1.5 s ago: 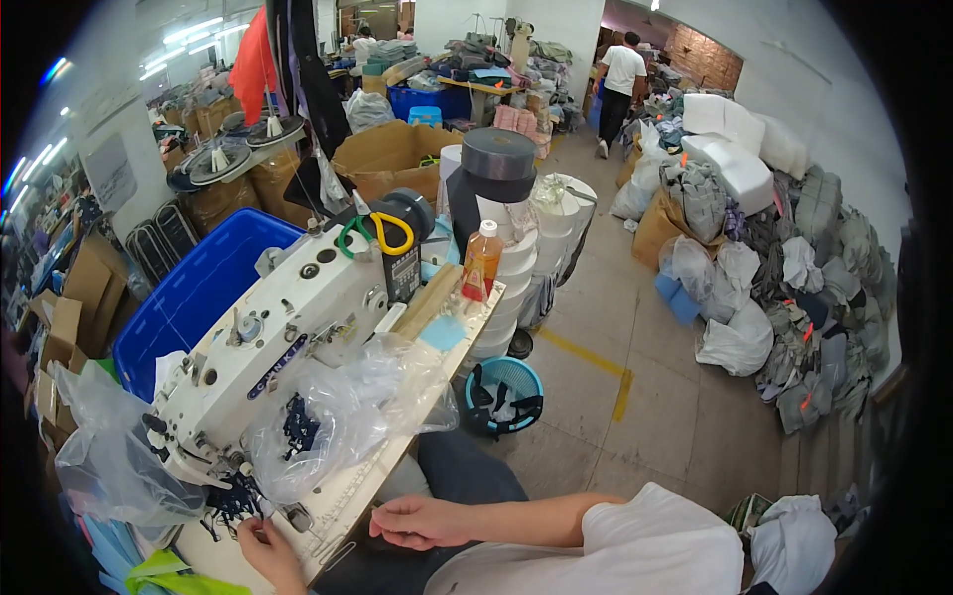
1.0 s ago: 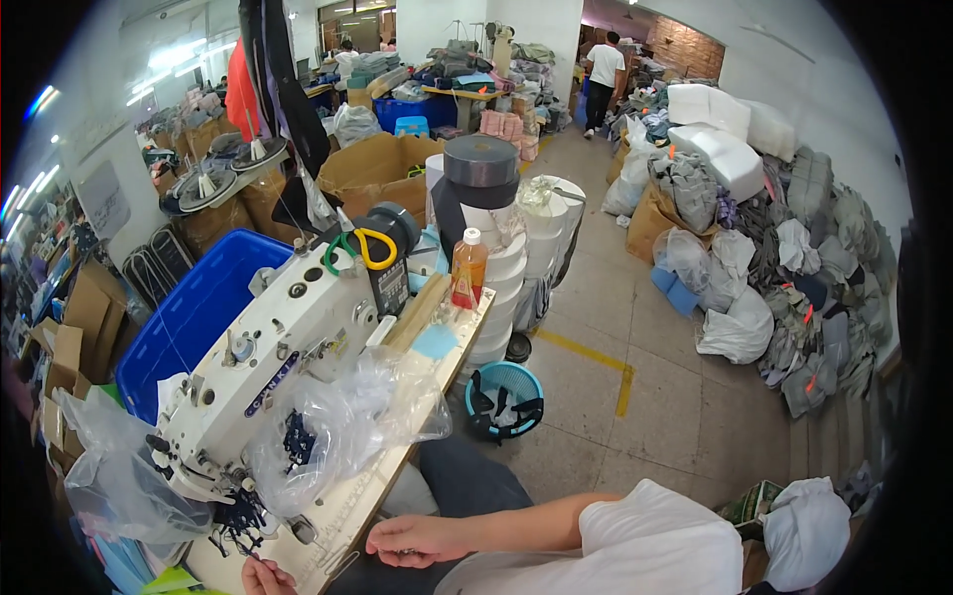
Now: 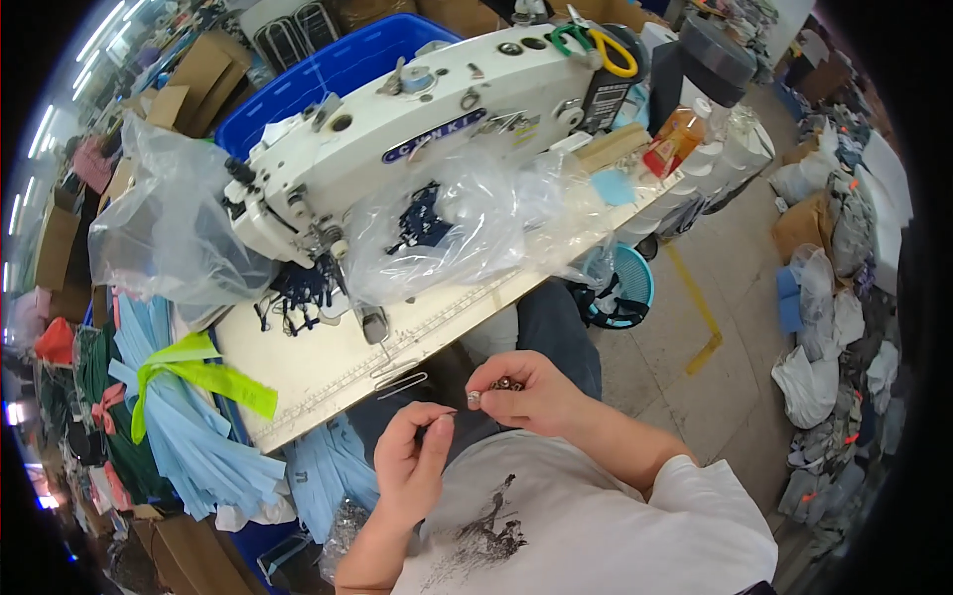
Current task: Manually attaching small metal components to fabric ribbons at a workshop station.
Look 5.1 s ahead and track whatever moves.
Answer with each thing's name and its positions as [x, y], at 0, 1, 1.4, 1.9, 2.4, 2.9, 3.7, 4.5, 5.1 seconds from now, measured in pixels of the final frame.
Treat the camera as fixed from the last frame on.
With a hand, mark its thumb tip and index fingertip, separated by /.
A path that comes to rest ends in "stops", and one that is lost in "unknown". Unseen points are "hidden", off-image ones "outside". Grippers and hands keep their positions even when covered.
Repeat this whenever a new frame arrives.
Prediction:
handful of small metal zipper sliders: [508, 385] [496, 399] [493, 398] [492, 394] [486, 384] [488, 386] [488, 391] [484, 386] hidden
small metal zipper slider: [474, 400] [448, 406] [447, 405] [452, 406] hidden hidden hidden hidden [440, 425]
right hand: [485, 398]/[470, 390] [459, 419]/[450, 401] [457, 418]/[447, 399] [465, 405]/[450, 402] [459, 392]/[449, 389] [461, 397]/[451, 384] [460, 407]/[451, 393] [455, 398]/[454, 394] [459, 371]/[452, 375]

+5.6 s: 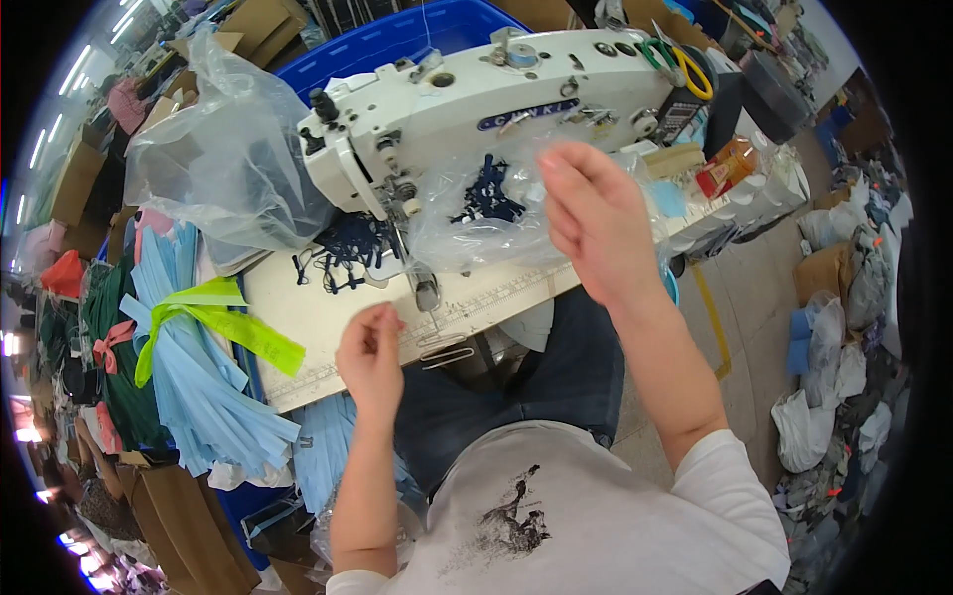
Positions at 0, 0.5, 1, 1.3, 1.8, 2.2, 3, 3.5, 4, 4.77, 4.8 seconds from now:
handful of small metal zipper sliders: hidden [544, 376] [546, 388] [555, 392] [543, 354] [542, 357] [539, 364] [539, 367] [541, 356] [544, 364] [544, 364]
navy ribbon pull loop: hidden [362, 280] [430, 365] [486, 383] [484, 380] [488, 385] [496, 378] stops
small metal zipper slider: hidden hidden [507, 360] [509, 369] [515, 364] [510, 371] hidden hidden [486, 386] hidden hidden
left hand: [391, 315]/[390, 308] [374, 268]/[366, 265] [411, 362]/[424, 351] [475, 389]/[475, 376] [474, 387]/[475, 376] [480, 387]/[480, 383] [488, 385]/[487, 375] [493, 380]/[491, 367] [493, 389]/[484, 377] stops
right hand: [550, 182]/[540, 184] [530, 339]/[516, 354] [520, 353]/[496, 362] [523, 358]/[501, 363] [526, 360]/[509, 358] [519, 359]/[501, 365] [501, 367]/[487, 372] [505, 360]/[492, 364] [510, 358]/[501, 363] stops

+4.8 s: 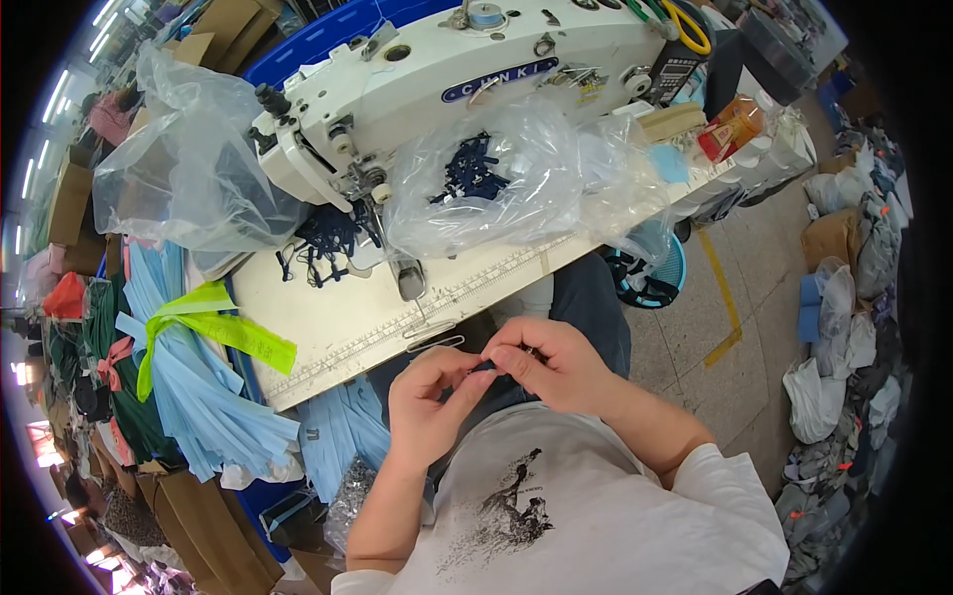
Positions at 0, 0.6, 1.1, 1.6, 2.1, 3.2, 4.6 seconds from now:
handful of small metal zipper sliders: [536, 353] [528, 353] [536, 336] [534, 333] hidden hidden [549, 383]
small metal zipper slider: hidden hidden [476, 363] [470, 367] [461, 379] hidden hidden
navy ribbon pull loop: hidden hidden hidden hidden hidden [300, 279] [476, 368]
left hand: [485, 381]/[478, 364] [481, 380]/[473, 363] [477, 375]/[467, 357] [473, 377]/[462, 360] [462, 389]/[453, 370] [308, 292]/[304, 288] [471, 381]/[467, 368]
right hand: [500, 354]/[491, 356] [495, 366]/[490, 360] [506, 345]/[498, 349] [506, 335]/[500, 342] [502, 332]/[498, 344] [512, 344]/[496, 358] [515, 349]/[489, 354]

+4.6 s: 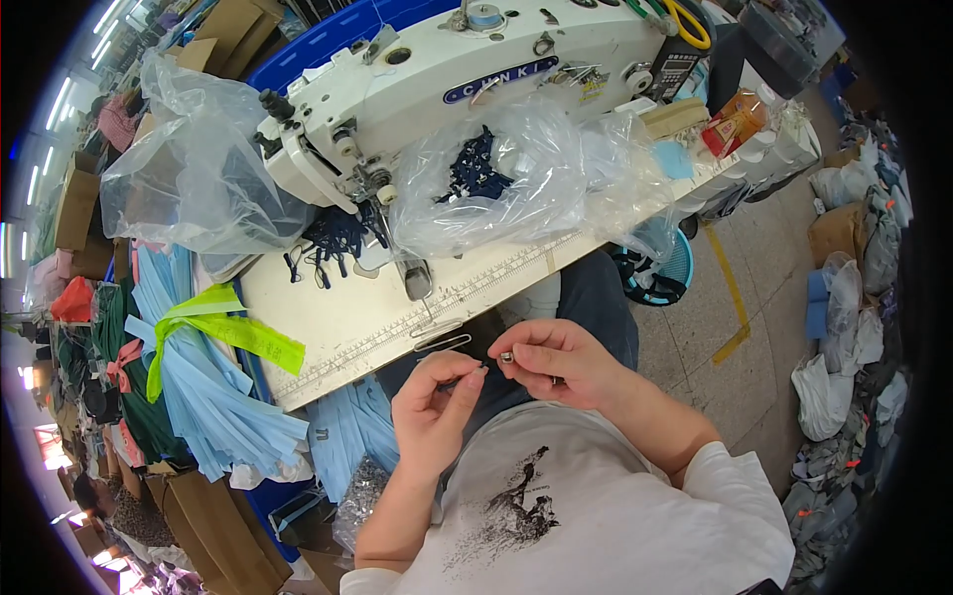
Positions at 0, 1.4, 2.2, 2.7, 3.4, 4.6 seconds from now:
handful of small metal zipper sliders: [555, 381] [543, 357] [536, 346] [542, 344] [537, 344] [533, 350]
navy ribbon pull loop: [482, 366] [489, 375] [493, 368] [502, 360] [494, 360] [487, 357]
small metal zipper slider: [506, 357] [497, 369] [487, 376] [500, 370] [491, 369] hidden
left hand: [478, 380]/[474, 367] [484, 388]/[477, 380] [489, 381]/[483, 368] [496, 394]/[484, 368] [484, 386]/[477, 370] [480, 369]/[478, 357]
right hand: [521, 347]/[495, 352] [507, 370]/[489, 362] [510, 358]/[505, 359] [514, 347]/[507, 341] [507, 348]/[499, 337] [502, 361]/[494, 350]

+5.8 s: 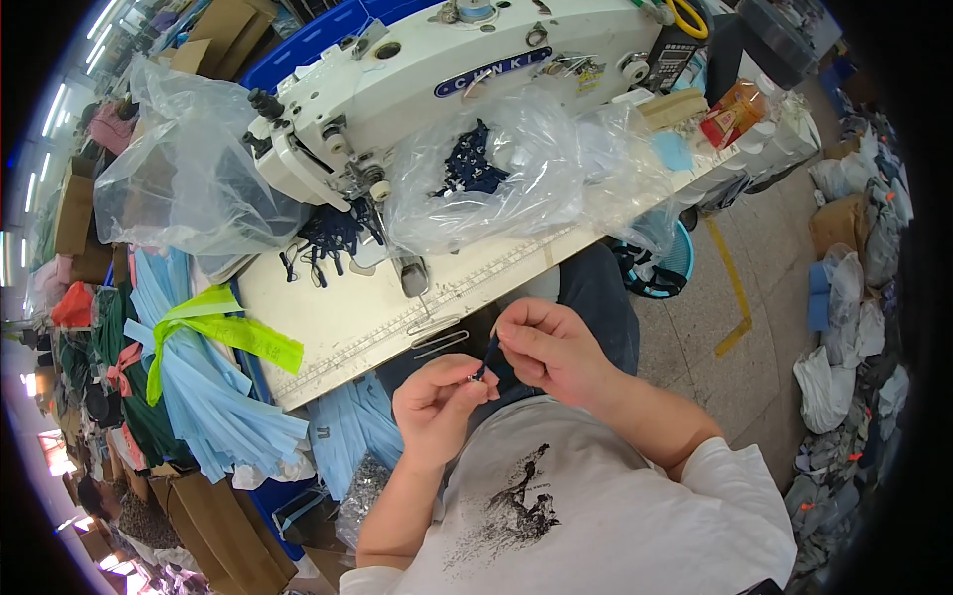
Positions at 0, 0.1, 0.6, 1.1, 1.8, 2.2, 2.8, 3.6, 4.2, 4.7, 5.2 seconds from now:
handful of small metal zipper sliders: hidden hidden [556, 214] [540, 371] [546, 376] [533, 341] [533, 345] [535, 347] [542, 349] [536, 354] [536, 345]
navy ribbon pull loop: hidden hidden hidden [338, 291] [435, 351] [486, 361] [488, 361] [489, 359] [490, 357] [487, 361] [488, 366]
left hand: [482, 387]/[477, 365] [476, 389]/[471, 369] [352, 299]/[345, 292] [344, 299]/[335, 300] [413, 359]/[411, 339] [476, 374]/[475, 365] [481, 373]/[478, 361] [479, 368]/[477, 363] [482, 371]/[481, 359] [477, 365]/[476, 364] [494, 371]/[486, 355]
right hand: [509, 327]/[504, 335] [505, 329]/[499, 338] [532, 169]/[517, 170] [512, 332]/[497, 345] [510, 341]/[489, 343] [512, 351]/[495, 345] [503, 358]/[490, 349] [503, 364]/[491, 347] [506, 364]/[494, 348] [501, 368]/[491, 349] [507, 359]/[499, 351]

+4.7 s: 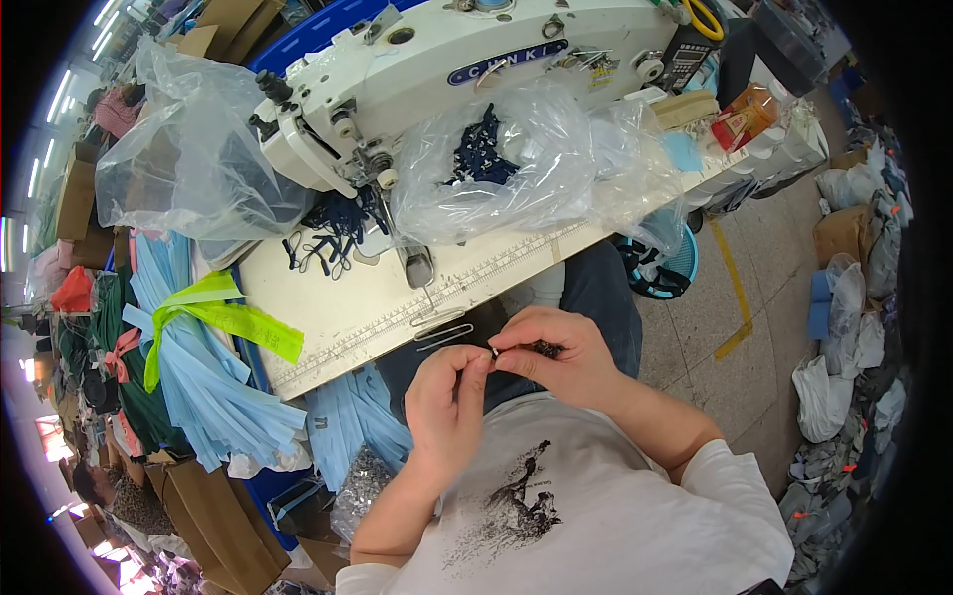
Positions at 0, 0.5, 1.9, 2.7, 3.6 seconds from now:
small metal zipper slider: [496, 351] [502, 348] [485, 377] hidden hidden
left hand: [482, 359]/[481, 358] [499, 365]/[491, 348] [496, 377]/[490, 360] [492, 372]/[491, 353] [492, 362]/[485, 342]
right hand: [506, 363]/[497, 343] [513, 354]/[505, 345] [511, 363]/[505, 353] [511, 360]/[511, 345] [517, 358]/[517, 340]

